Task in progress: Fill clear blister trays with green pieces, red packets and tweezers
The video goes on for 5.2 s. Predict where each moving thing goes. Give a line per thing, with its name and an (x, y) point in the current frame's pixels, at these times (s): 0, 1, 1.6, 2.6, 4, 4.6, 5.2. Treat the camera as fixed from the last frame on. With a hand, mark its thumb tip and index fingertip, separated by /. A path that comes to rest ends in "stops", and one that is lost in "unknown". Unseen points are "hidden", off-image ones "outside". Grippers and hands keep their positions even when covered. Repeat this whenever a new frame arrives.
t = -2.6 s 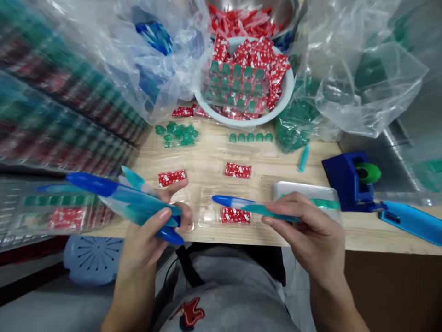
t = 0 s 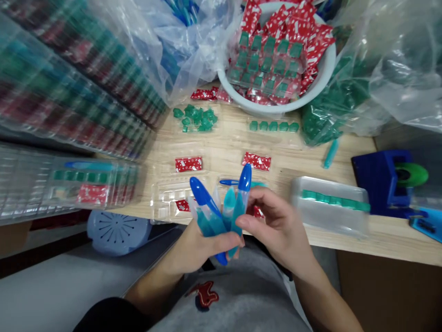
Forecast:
bunch of blue and teal pen-shaped tweezers: (221, 214) (226, 221) (219, 220) (256, 232) (283, 216) (298, 232) (330, 230)
left hand: (236, 236)/(242, 239) (240, 234)/(253, 240) (243, 238)/(250, 231) (267, 240)/(267, 243) (220, 206)/(239, 184) (256, 223)/(262, 220) (248, 217)/(255, 214)
right hand: (233, 220)/(241, 215) (271, 219)/(262, 202) (314, 200)/(293, 200) (273, 209)/(281, 199) (298, 177)/(297, 186) (278, 218)/(279, 206) (343, 193)/(332, 194)

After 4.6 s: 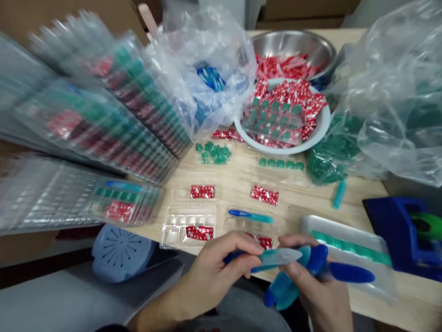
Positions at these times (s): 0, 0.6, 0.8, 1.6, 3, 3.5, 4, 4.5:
bunch of blue and teal pen-shaped tweezers: (297, 272) (325, 272) (330, 276) (314, 262) (317, 281) (311, 271) (281, 254) (278, 260)
left hand: (258, 257)/(263, 254) (250, 249)/(257, 248) (250, 246)/(261, 250) (252, 249)/(277, 241) (199, 263)/(278, 244) (274, 266)/(290, 244) (285, 286)/(278, 238) (279, 287)/(286, 266)
right hand: (278, 255)/(279, 243) (334, 236)/(328, 235) (339, 240)/(337, 241) (320, 221)/(319, 232) (323, 262)/(325, 256) (321, 239)/(310, 244) (290, 233)/(283, 225) (328, 255)/(296, 222)

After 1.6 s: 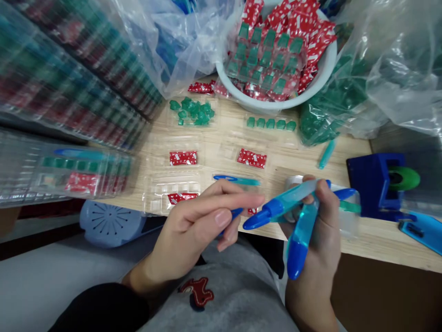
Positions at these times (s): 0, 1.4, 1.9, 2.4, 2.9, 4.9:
bunch of blue and teal pen-shaped tweezers: (300, 217) (308, 235) (297, 225) (268, 212) (264, 218) hidden
left hand: (233, 208)/(264, 197) (148, 229)/(264, 200) (259, 223)/(278, 201) (269, 239)/(265, 198) (263, 243)/(272, 223) unknown
right hand: (313, 177)/(308, 188) (312, 216)/(314, 210) (313, 194)/(298, 201) (279, 191)/(272, 185) (320, 208)/(287, 178) unknown

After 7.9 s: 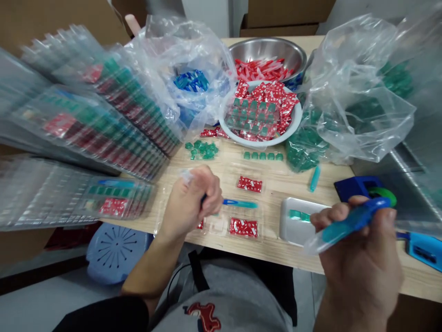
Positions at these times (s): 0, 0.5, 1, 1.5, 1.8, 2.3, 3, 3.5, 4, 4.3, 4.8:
teal tweezers with blue cap: (345, 226) (254, 204) (241, 232) (266, 234) (262, 217) (277, 211) (301, 238) (306, 265) (306, 244) (287, 227) (274, 223)
teal tweezers with clear cap: (188, 180) (160, 204) (208, 229) (217, 236) (222, 233) (240, 230) (240, 231) (237, 232) (227, 246) (238, 237) (233, 233)
left hand: (201, 165)/(209, 193) (158, 198)/(173, 184) (208, 235)/(218, 205) (228, 246)/(241, 210) (227, 240)/(237, 207) (225, 237)/(248, 216) (228, 238)/(240, 222) (218, 238)/(232, 228) unknown
right hand: (387, 202)/(355, 200) (248, 194)/(242, 193) (210, 236)/(213, 218) (234, 230)/(234, 232) (240, 213)/(243, 224) (260, 197)/(256, 196) (261, 225)/(264, 224) (264, 241)/(269, 230) (272, 229)/(273, 230) (263, 218)/(263, 219) (253, 217)/(254, 222)

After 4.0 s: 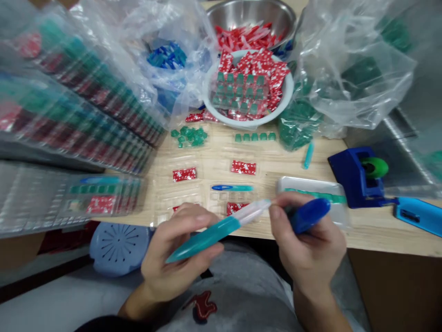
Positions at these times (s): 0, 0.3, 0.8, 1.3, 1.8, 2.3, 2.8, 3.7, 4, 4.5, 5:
teal tweezers with blue cap: (303, 219) (269, 206) (255, 203) (273, 223) (309, 233) (326, 234) (286, 212) (292, 235) (333, 243) (287, 208) (244, 209)
teal tweezers with clear cap: (221, 230) (241, 219) (236, 215) (224, 206) (225, 213) (238, 209) (224, 189) (273, 168) (324, 158) stops
right hand: (267, 207)/(267, 209) (258, 198)/(257, 199) (248, 198)/(249, 203) (265, 215)/(263, 216) (257, 225)/(264, 219) (265, 219)/(266, 220) (288, 187)/(271, 181) (276, 217)/(262, 207) (310, 222)/(288, 210) (287, 208)/(276, 203) (254, 205)/(251, 202)

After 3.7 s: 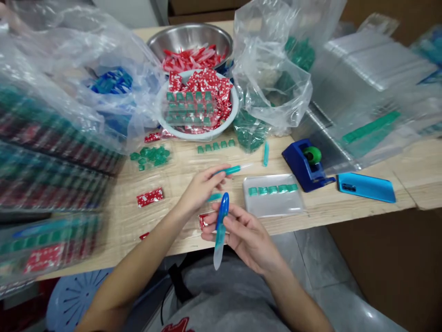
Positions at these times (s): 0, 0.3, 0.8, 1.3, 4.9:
teal tweezers with blue cap: (221, 231) (238, 229) (225, 211) (213, 222) (137, 218)
teal tweezers with clear cap: (235, 170) (275, 152) stops
left hand: (229, 173)/(232, 166) (251, 170)/(256, 166) (218, 224)/(217, 219) (208, 232)/(211, 234) (103, 74)/(117, 75)
right hand: (223, 217)/(214, 211) (252, 213)/(239, 207) (234, 205)/(228, 204) (206, 211)/(205, 209) (239, 200)/(234, 194)

